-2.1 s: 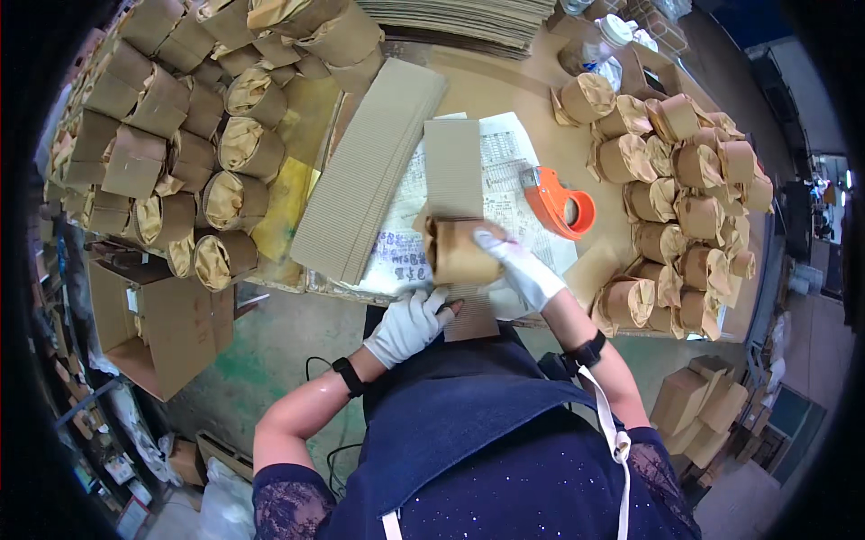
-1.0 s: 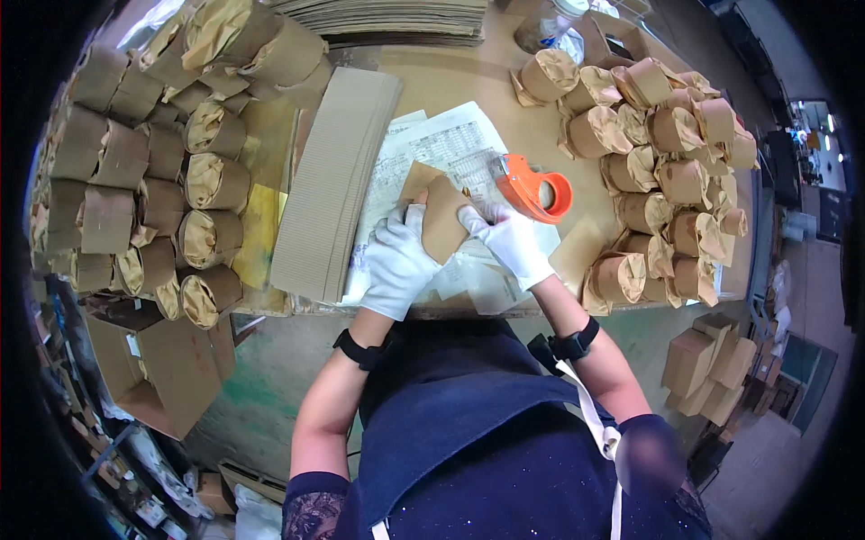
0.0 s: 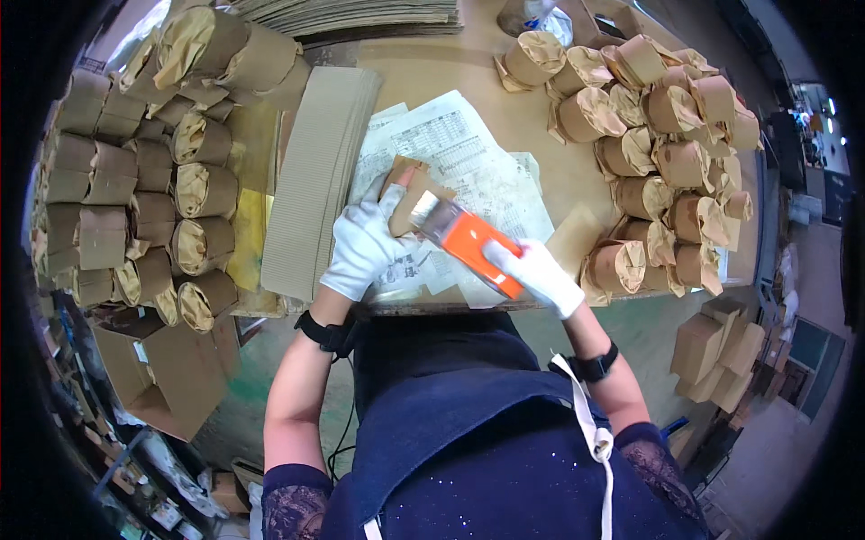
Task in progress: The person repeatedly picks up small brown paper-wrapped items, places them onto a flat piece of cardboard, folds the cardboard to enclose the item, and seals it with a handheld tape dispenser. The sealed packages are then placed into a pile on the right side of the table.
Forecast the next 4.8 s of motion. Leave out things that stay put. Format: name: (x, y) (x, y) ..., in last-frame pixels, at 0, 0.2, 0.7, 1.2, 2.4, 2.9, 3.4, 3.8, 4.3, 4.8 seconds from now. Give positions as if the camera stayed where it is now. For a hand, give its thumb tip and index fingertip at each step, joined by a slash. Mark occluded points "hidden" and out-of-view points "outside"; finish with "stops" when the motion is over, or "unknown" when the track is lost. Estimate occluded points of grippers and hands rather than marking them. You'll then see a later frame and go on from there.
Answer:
orange tape dispenser: (470, 243) (480, 258) (537, 190) (550, 196) (550, 196) (550, 196) (550, 196) (542, 187) (485, 248) (476, 259)
brown paper-wrapped item: (416, 200) (431, 202) (392, 256) (231, 118) stops
corrugated cardboard strip: (416, 204) (431, 205) (405, 260) (252, 130) stops
brown paper-wrapped item: (618, 266) (618, 266) (618, 266) (611, 270) (426, 247) (419, 203) (427, 218) (445, 224) (430, 221) (432, 205)
corrugated cardboard strip: hidden hidden hidden hidden (410, 180) (424, 201) (431, 223) (446, 226) (430, 224) (433, 207)
left hand: (419, 241)/(409, 168) (439, 225)/(423, 163) (397, 284)/(372, 227) (249, 133)/(214, 106) (423, 285)/(428, 265) (398, 198)/(390, 184) (433, 226)/(409, 178) (447, 259)/(420, 194) (437, 253)/(418, 184) (433, 233)/(416, 176)
right hand: (480, 245)/(482, 266) (481, 255)/(497, 279) (558, 212)/(576, 209) (617, 259)/(652, 234) (437, 225)/(457, 209) (448, 161)/(438, 167) (417, 196)/(452, 193) (489, 207)/(523, 216) (500, 249)/(501, 250) (478, 256)/(496, 272)

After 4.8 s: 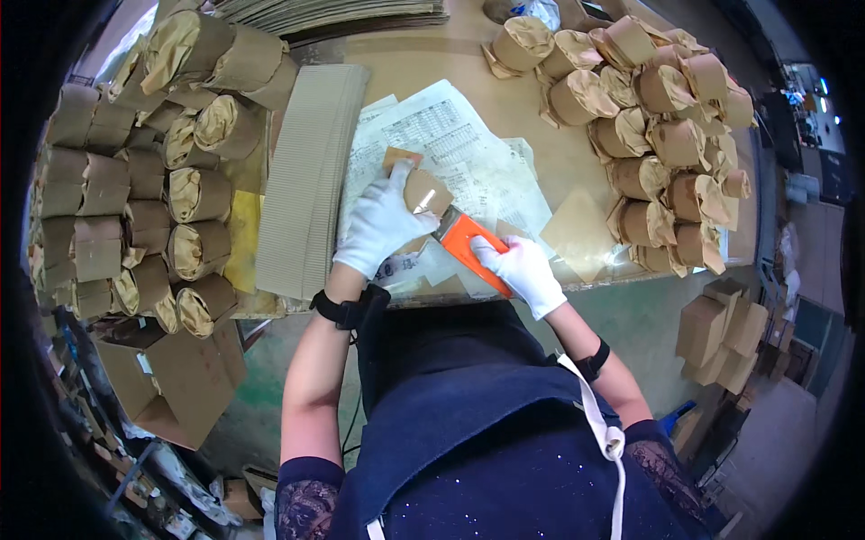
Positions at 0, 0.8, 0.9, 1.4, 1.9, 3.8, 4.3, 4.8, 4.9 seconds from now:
orange tape dispenser: (472, 247) (525, 148) (525, 148) (525, 148) (525, 148) (530, 177) (481, 243) (550, 178) (570, 167)
brown paper-wrapped item: (424, 194) (146, 140) (148, 131) stops
corrugated cardboard strip: (426, 197) (167, 155) (171, 148) stops
brown paper-wrapped item: (577, 99) (577, 99) (577, 99) (576, 99) (557, 149) (447, 211) (417, 194) (251, 227) (164, 219)
corrugated cardboard strip: hidden hidden hidden (322, 163) (423, 200) (446, 217) (418, 200) (277, 234) (189, 212)
left hand: (428, 224)/(407, 167) (176, 147)/(135, 159) (192, 158)/(150, 157) (323, 260)/(290, 215) (448, 279)/(424, 259) (445, 254)/(421, 187) (416, 234)/(400, 161) (297, 242)/(233, 224) (204, 211)/(166, 225)
right hand: (474, 244)/(495, 260) (572, 115)/(582, 91) (571, 114)/(582, 80) (584, 122)/(576, 72) (561, 146)/(565, 123) (530, 181)/(527, 195) (488, 241)/(498, 268) (545, 189)/(568, 199) (564, 183)/(585, 190)

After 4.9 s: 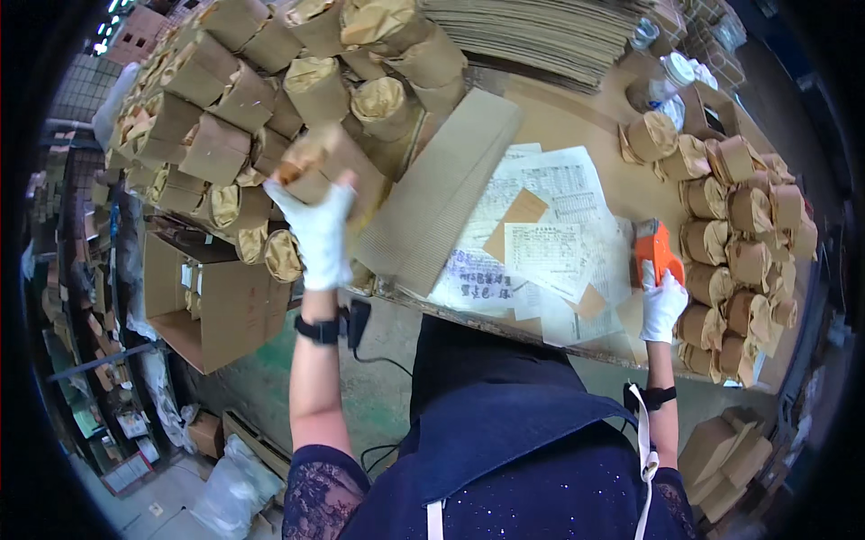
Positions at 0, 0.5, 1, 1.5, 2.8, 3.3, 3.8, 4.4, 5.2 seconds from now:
orange tape dispenser: (657, 255) (655, 256) (655, 256) (655, 256) (655, 256) (652, 250) (566, 271) (614, 284) (654, 245)
brown paper-wrapped item: (305, 162) (288, 136) stops
corrugated cardboard strip: (328, 167) (316, 149) stops
brown paper-wrapped item: (649, 138) (648, 129) (647, 157) (626, 295) (553, 252) (570, 269) (544, 233) (518, 256) (267, 194)
corrugated cardboard strip: hidden (442, 184) (503, 184) (531, 223) (548, 257) (564, 274) (535, 240) (519, 276) (299, 202)
corrugated cardboard strip: hidden hidden (453, 190) (491, 203) (491, 203) (491, 203) (491, 203) (491, 203) (478, 204)
left hand: (349, 173)/(297, 168) (397, 246)/(384, 202) (501, 281)/(486, 241) (531, 288)/(519, 260) (540, 267)/(540, 224) (554, 302)/(561, 246) (531, 281)/(551, 223) (526, 295)/(505, 250) (413, 263)/(397, 221)
right hand: (648, 267)/(661, 279) (649, 148)/(661, 120) (647, 169)/(676, 134) (650, 292)/(639, 275) (567, 237)/(569, 253) (634, 264)/(659, 274) (566, 294)/(564, 309) (620, 283)/(624, 305) (691, 277)/(696, 278)

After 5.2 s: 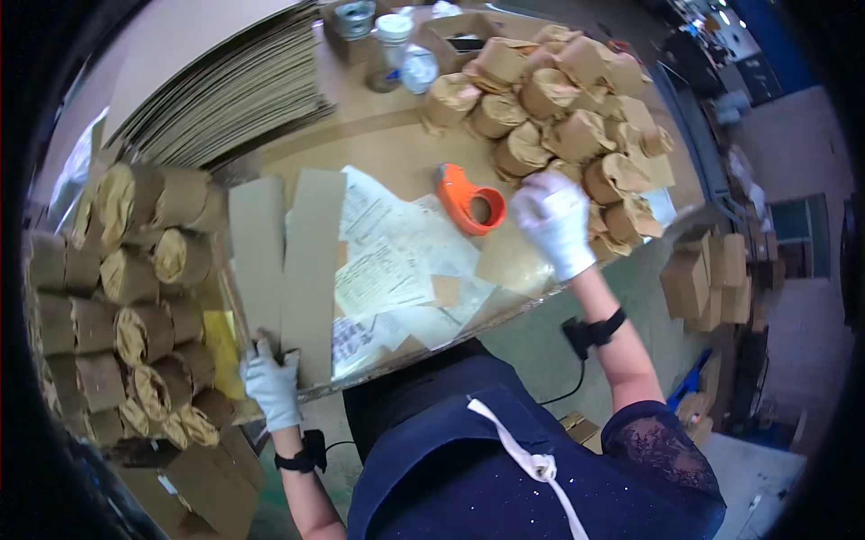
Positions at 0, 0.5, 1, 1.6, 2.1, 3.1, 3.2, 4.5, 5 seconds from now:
orange tape dispenser: (469, 201) (469, 201) (469, 201) (469, 201) (469, 201) (382, 302) (374, 303) (434, 231) (432, 278)
brown paper-wrapped item: (631, 219) (610, 179) (428, 271) (339, 274) (348, 293) (340, 286) (333, 286) (166, 446) (166, 446)
corrugated cardboard strip: (312, 270) (306, 261) (354, 291) (346, 270) (353, 294) (341, 292) (335, 291) (186, 434) (186, 434)
left hand: (292, 358)/(255, 335) (288, 348)/(269, 308) (386, 388)/(383, 358) (326, 283)/(308, 262) (341, 294)/(317, 271) (366, 318)/(322, 269) (363, 317)/(321, 268) (271, 377)/(247, 366) (336, 299)/(328, 286)
right hand: (521, 202)/(527, 200) (599, 179)/(620, 152) (443, 251)/(440, 230) (341, 238)/(341, 238) (333, 273)/(354, 269) (403, 316)/(417, 317) (394, 314)/(408, 315) (463, 205)/(443, 225) (449, 284)/(449, 280)

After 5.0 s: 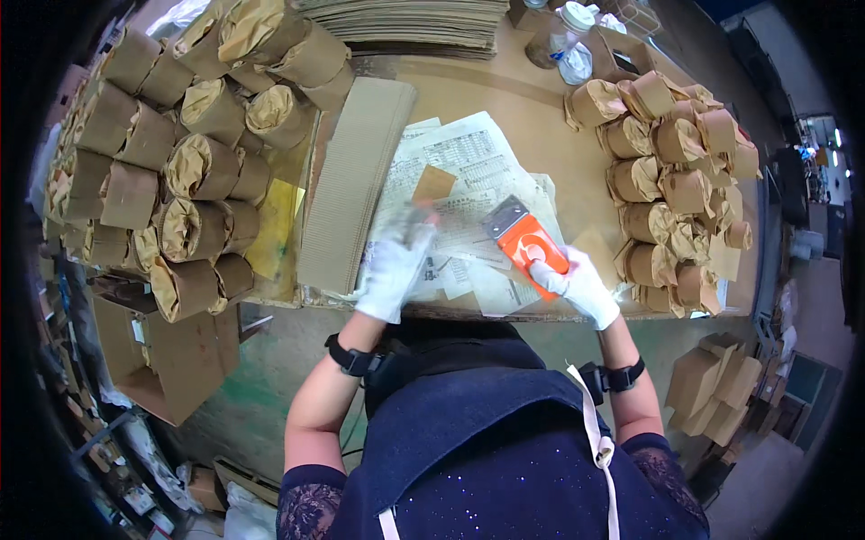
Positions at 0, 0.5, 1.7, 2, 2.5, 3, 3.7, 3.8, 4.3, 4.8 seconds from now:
orange tape dispenser: (527, 246) (574, 235) (574, 235) (574, 235) (574, 235) (556, 248) (494, 271) (500, 277) (581, 199) (581, 201)
brown paper-wrapped item: (696, 288) (713, 273) (445, 213) (441, 222) (459, 225) (474, 229) (457, 208) (463, 215) (176, 96) (169, 75)
corrugated cardboard strip: hidden (348, 158) (441, 207) (441, 229) (453, 230) (469, 234) (453, 212) (461, 220) (188, 113) (185, 101)
left hand: (432, 221)/(426, 206) (334, 255)/(314, 204) (425, 202)/(415, 187) (435, 212)/(426, 194) (460, 265)/(440, 198) (467, 270)/(447, 206) (460, 236)/(440, 174) (469, 242)/(446, 183) (222, 106)/(166, 123) (333, 222)/(307, 177)
right hand: (540, 258)/(536, 256) (679, 257)/(706, 253) (457, 174)/(466, 173) (439, 197)/(454, 175) (466, 233)/(485, 227) (558, 252)/(552, 268) (492, 269)/(514, 294) (499, 265)/(517, 294) (577, 219)/(594, 219) (616, 119)/(625, 103)

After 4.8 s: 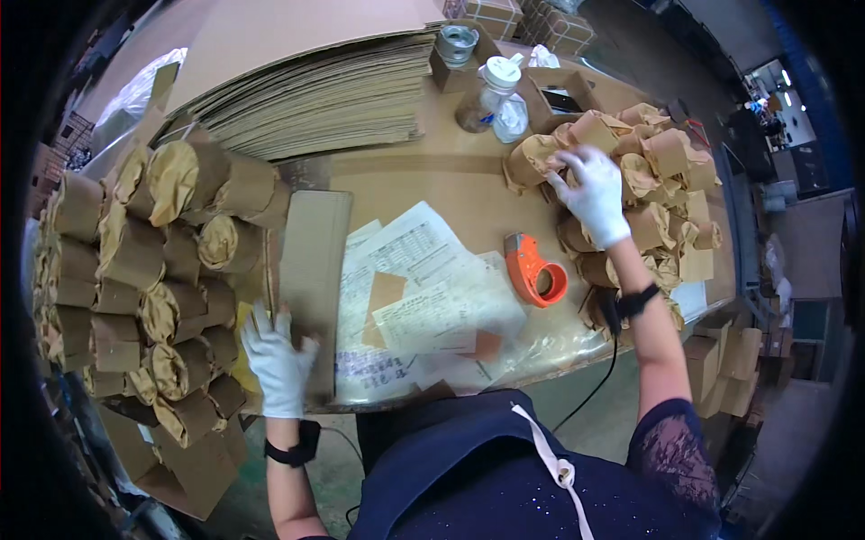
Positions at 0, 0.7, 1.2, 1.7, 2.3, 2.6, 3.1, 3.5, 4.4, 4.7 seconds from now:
orange tape dispenser: (534, 271) (534, 271) (534, 271) (534, 271) (534, 271) (523, 263) (438, 344) (456, 349) (520, 278) (520, 278)
brown paper-wrapped item: (592, 135) (563, 180) (402, 341) (388, 315) (415, 316) (430, 324) (390, 311) (407, 328) (229, 294) (229, 294)
corrugated cardboard strip: (311, 283) (396, 302) (375, 284) (397, 312) (413, 321) (429, 326) (389, 312) (408, 331) (258, 295) (258, 295)
brown paper-wrapped item: (532, 161) (532, 161) (532, 161) (532, 161) (532, 161) (532, 161) (532, 161) (532, 161) (525, 164) (500, 211)
corrugated cardboard strip: hidden hidden hidden hidden hidden hidden hidden hidden (314, 282) (388, 310)
left hand: (299, 341)/(265, 305) (427, 368)/(406, 342) (402, 362)/(390, 338) (379, 320)/(371, 303) (421, 357)/(388, 301) (430, 358)/(405, 307) (401, 347)/(378, 292) (408, 350)/(381, 308) (330, 374)/(302, 330) (429, 375)/(409, 354)
right hand: (555, 178)/(561, 159) (561, 176)/(579, 142) (406, 317)/(418, 289) (376, 296)/(405, 284) (443, 311)/(472, 308) (506, 292)/(527, 294) (447, 348)/(461, 359) (455, 333)/(471, 348) (531, 181)/(524, 136) (502, 223)/(515, 180)

